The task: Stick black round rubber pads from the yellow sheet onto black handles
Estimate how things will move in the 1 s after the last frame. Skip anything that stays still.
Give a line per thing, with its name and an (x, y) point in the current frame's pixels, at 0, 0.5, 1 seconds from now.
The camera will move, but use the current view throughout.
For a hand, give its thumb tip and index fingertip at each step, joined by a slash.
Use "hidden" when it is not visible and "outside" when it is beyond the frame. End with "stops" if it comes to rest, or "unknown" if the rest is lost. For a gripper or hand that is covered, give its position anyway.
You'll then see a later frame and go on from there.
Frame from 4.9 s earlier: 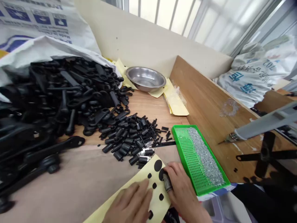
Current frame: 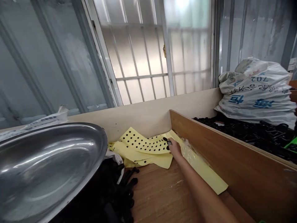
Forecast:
mostly used yellow pad sheet: (146, 144) (151, 152) (151, 152)
right hand: (167, 143)/(168, 141) (174, 141)/(172, 136) (179, 145)/(177, 138)

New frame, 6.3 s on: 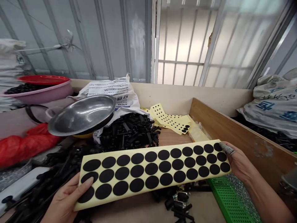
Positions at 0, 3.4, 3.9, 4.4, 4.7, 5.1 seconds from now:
full yellow sheet of black pads: (157, 168) hidden hidden (190, 212) (189, 211) (186, 208)
left hand: (99, 180)/(96, 164) (142, 208)/(147, 196) (109, 208)/(125, 198) outside outside outside

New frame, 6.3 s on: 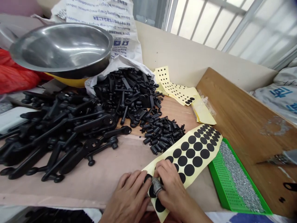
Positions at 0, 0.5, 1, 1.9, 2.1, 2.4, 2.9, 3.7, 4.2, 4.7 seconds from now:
full yellow sheet of black pads: (185, 161) (192, 153) stops
black plastic crank handle: hidden hidden (102, 121) (151, 161) (151, 161) (151, 162) (151, 162) (151, 163) (142, 171) hidden
black round rubber pad: (148, 180) hidden hidden (162, 160) (162, 160) (162, 160) (160, 160) (160, 161) (150, 168) hidden
right hand: (163, 185)/(156, 182) (155, 181)/(153, 187) unknown

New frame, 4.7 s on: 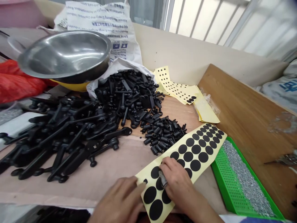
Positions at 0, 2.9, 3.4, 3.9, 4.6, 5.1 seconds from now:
black plastic crank handle: (114, 135) hidden (151, 159) (151, 162) stops
black round rubber pad: (155, 172) hidden (166, 156) (161, 157) (160, 159) (159, 160)

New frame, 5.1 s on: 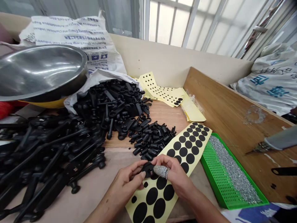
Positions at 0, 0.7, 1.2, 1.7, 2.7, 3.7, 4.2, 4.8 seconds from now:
black plastic crank handle: (141, 174) (134, 185) hidden hidden hidden hidden hidden hidden
black plastic crank handle: hidden hidden hidden hidden (70, 175) (133, 191) stops
black plastic crank handle: hidden (88, 171) (88, 171) (88, 171) (86, 179) (86, 197) stops
black round rubber pad: (148, 170) (141, 182) hidden hidden hidden hidden hidden hidden
black round rubber pad: hidden hidden (140, 215) (140, 216) (144, 205) (142, 186) stops
left hand: (148, 172)/(149, 163) (143, 180)/(143, 174) outside outside/(140, 218) (91, 174)/(101, 164) (138, 194)/(145, 178) (137, 193)/(145, 178) (135, 185)/(143, 176)
right hand: (153, 169)/(158, 171) (148, 180)/(140, 176) (159, 212)/(145, 212) (159, 212)/(144, 212) (149, 213)/(153, 209) (148, 184)/(154, 185) (147, 185)/(154, 186) (147, 186)/(155, 187)

